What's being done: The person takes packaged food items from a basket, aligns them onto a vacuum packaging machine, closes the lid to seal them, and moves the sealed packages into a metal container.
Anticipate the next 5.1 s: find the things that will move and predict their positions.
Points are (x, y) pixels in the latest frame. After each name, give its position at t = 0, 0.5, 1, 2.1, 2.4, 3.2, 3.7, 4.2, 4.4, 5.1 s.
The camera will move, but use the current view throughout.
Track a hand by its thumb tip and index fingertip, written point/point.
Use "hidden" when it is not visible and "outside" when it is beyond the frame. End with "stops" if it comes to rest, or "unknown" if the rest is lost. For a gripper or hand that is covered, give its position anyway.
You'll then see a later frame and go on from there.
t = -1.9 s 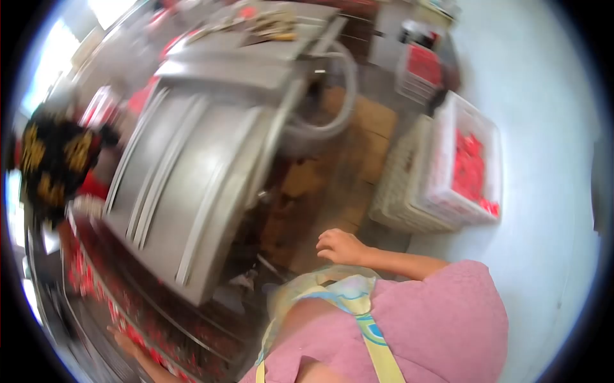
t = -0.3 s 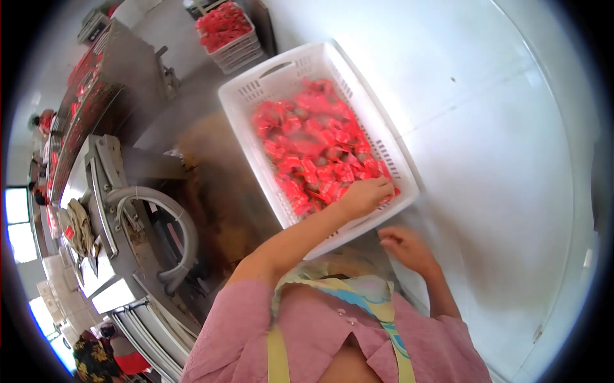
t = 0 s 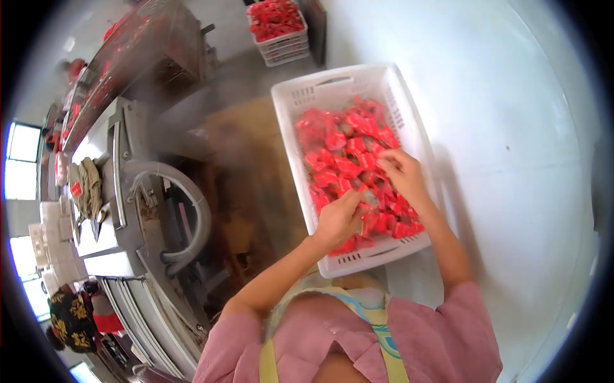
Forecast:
red and clear food packet: hidden hidden hidden (331, 211) (202, 279) (175, 348) (188, 346) (188, 349) (195, 358) (199, 360)
red and clear food packet: hidden hidden hidden (288, 213) (181, 295) (161, 343) (166, 348) stops
red and clear food packet: hidden hidden hidden hidden (218, 188) (150, 319) (147, 333) stops
left hand: (363, 209)/(366, 203) (352, 213)/(347, 209) (346, 193)/(327, 169) (284, 257)/(288, 247) (193, 321)/(184, 318) (168, 355)/(158, 350) (185, 365)/(182, 366) (185, 367)/(186, 366) (191, 373)/(192, 373) (202, 379)/(199, 378)
right hand: (380, 162)/(381, 158) (310, 130)/(305, 123) (339, 137)/(340, 134) (340, 100)/(333, 98) (233, 177)/(226, 182) (151, 330)/(148, 329) (149, 339)/(143, 336) (171, 367)/(172, 364) (184, 370)/(189, 368) (192, 370)/(193, 366)

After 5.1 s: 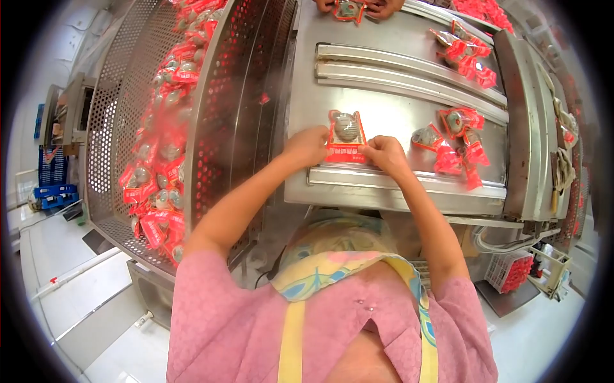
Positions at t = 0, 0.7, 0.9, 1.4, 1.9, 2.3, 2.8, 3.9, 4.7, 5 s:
red and clear food packet: (345, 137) (342, 141) (341, 143) (337, 152) (340, 154) (334, 154) stops
red and clear food packet: (435, 148) (435, 148) (435, 148) (435, 148) (435, 148) (438, 147) (408, 149) (383, 149) (388, 161) (384, 161)
red and clear food packet: hidden hidden hidden hidden (454, 157) (454, 157) (454, 157) (454, 157) (447, 149) (437, 159)
left hand: (327, 152)/(324, 139) (328, 157)/(326, 148) (326, 159)/(323, 151) (323, 160)/(313, 144) (357, 181)/(355, 171) (429, 137)/(431, 148) (401, 146)/(401, 152) (368, 162)/(366, 141) (392, 187)/(395, 171) (435, 155)/(424, 145)
right hand: (360, 149)/(367, 156) (359, 151)/(366, 158) (358, 162)/(369, 164) (360, 163)/(364, 164) (412, 177)/(413, 171) (430, 183)/(431, 173) (414, 152)/(410, 164) (399, 166)/(405, 165) (448, 154)/(453, 146) (446, 179)/(447, 171)

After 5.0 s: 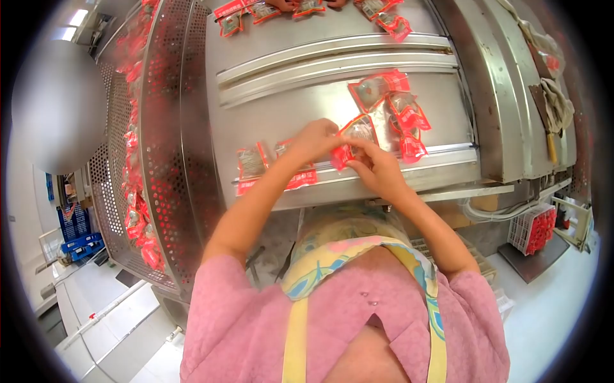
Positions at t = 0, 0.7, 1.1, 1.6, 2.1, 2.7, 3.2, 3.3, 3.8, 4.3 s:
red and clear food packet: (353, 141) (356, 145) (342, 135) (339, 134) (338, 145) (335, 152) stops
red and clear food packet: (407, 110) (407, 110) (407, 110) (407, 110) (407, 110) (407, 110) (394, 125) (390, 131) (379, 129) (380, 139)
left hand: (344, 139)/(335, 131) (348, 136)/(352, 140) (325, 148)/(321, 140) (322, 149)/(312, 134) (319, 148)/(307, 128) (360, 172)/(355, 160) (386, 127)/(380, 132) (382, 136)/(375, 139) (367, 146)/(358, 132) (360, 143)/(352, 132)
right hand: (352, 164)/(352, 154) (361, 158)/(366, 165) (362, 142)/(370, 144) (354, 144)/(364, 148) (358, 149)/(364, 151) (391, 169)/(388, 155) (418, 142)/(415, 135) (410, 139)/(410, 144) (392, 143)/(402, 144) (393, 144)/(397, 145)

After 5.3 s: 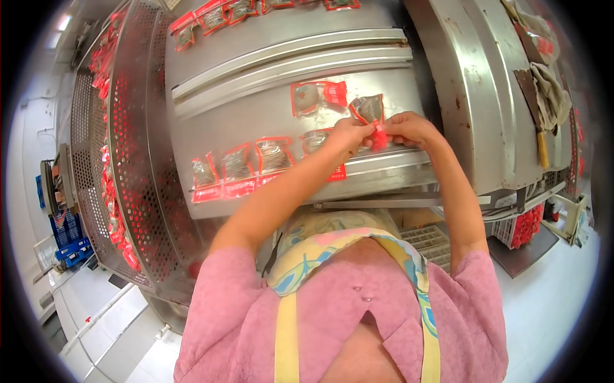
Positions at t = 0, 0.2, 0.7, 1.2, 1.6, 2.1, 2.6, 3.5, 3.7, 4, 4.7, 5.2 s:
red and clear food packet: (370, 119) (370, 117) (370, 128) (383, 132) (408, 135) (409, 134) (406, 139) stops
red and clear food packet: (318, 97) (318, 97) (318, 97) (318, 97) (318, 97) (318, 97) (319, 97) (360, 106) (361, 107) (365, 107) (364, 128) (364, 131)
left hand: (374, 124)/(373, 131) (378, 127)/(374, 131) (358, 147)/(345, 124) (367, 140)/(357, 119) (389, 135)/(384, 119) (404, 167)/(411, 162) (327, 105)/(329, 108) (374, 116)/(371, 121) (369, 108)/(367, 118) (367, 111)/(364, 116) (345, 143)/(340, 133) (349, 128)/(337, 123)
right hand: (378, 126)/(390, 136) (380, 126)/(387, 134) (387, 137)/(397, 140) (396, 134)/(407, 135) (425, 137)/(426, 130) (425, 127)/(425, 125) (338, 90)/(347, 91) (384, 122)/(386, 126) (385, 120)/(387, 122) (388, 122)/(391, 125) (389, 139)/(395, 137) (389, 138)/(394, 140)

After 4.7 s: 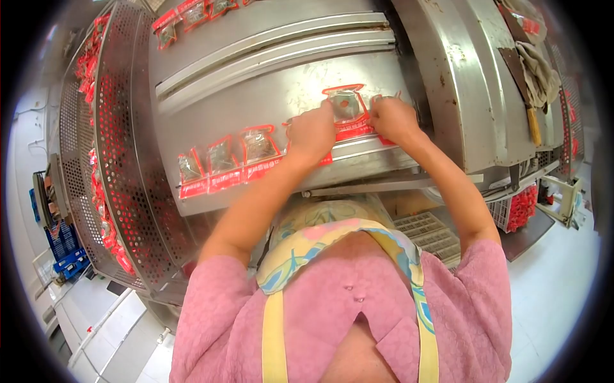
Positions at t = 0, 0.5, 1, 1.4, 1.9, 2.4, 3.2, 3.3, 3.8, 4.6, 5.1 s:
red and clear food packet: (348, 111) (348, 114) (351, 115) (349, 122) (347, 123) (346, 124) (346, 124) (346, 124) (346, 124) hidden hidden
steel vacuum machine lid: (482, 77) (482, 77) (482, 77) (482, 77) (482, 77) (482, 77) (482, 77) (482, 77) (460, 29) (382, 31) (283, 67)
left hand: (329, 126)/(324, 117) (332, 110)/(320, 106) (336, 116)/(320, 98) (324, 121)/(318, 103) (352, 156)/(365, 149) (358, 157)/(373, 147) (375, 169)/(388, 146) (375, 170)/(388, 148) (378, 186)/(389, 157) (436, 318)/(444, 315) (296, 271)/(279, 269)
right hand: (374, 120)/(381, 118) (374, 119)/(379, 121) (373, 124)/(380, 125) (371, 127)/(380, 129) (401, 148)/(403, 131) (398, 147)/(401, 142) (474, 218)/(480, 215) (518, 206)/(525, 200) (548, 157)/(550, 148) (524, 268)/(527, 273) (377, 253)/(385, 252)

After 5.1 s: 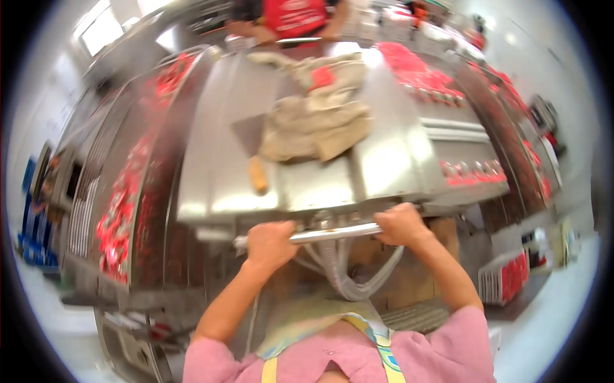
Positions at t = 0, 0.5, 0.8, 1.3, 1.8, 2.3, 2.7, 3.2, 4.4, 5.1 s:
steel vacuum machine lid: (307, 134) (311, 148) (331, 137) (332, 123) stops
bunch of sealed red food packets: (473, 172) (473, 172) (473, 172) (473, 172) (474, 171) (473, 167) (485, 159) (525, 138) hidden hidden
left hand: (305, 240)/(289, 236) (287, 234)/(287, 231) (356, 237)/(348, 208) (452, 177)/(439, 159) (462, 169)/(453, 153) (471, 153)/(460, 152) (492, 152)/(485, 151) (527, 142)/(522, 137) (533, 154)/(528, 145) (537, 168)/(536, 159)
right hand: (379, 233)/(386, 226) (362, 229)/(366, 228) (398, 242)/(397, 217) (493, 209)/(501, 187) (490, 171)/(495, 156) (488, 155)/(482, 157) (495, 142)/(485, 147) (532, 130)/(529, 130) (509, 129)/(505, 119) (506, 130)/(503, 127)

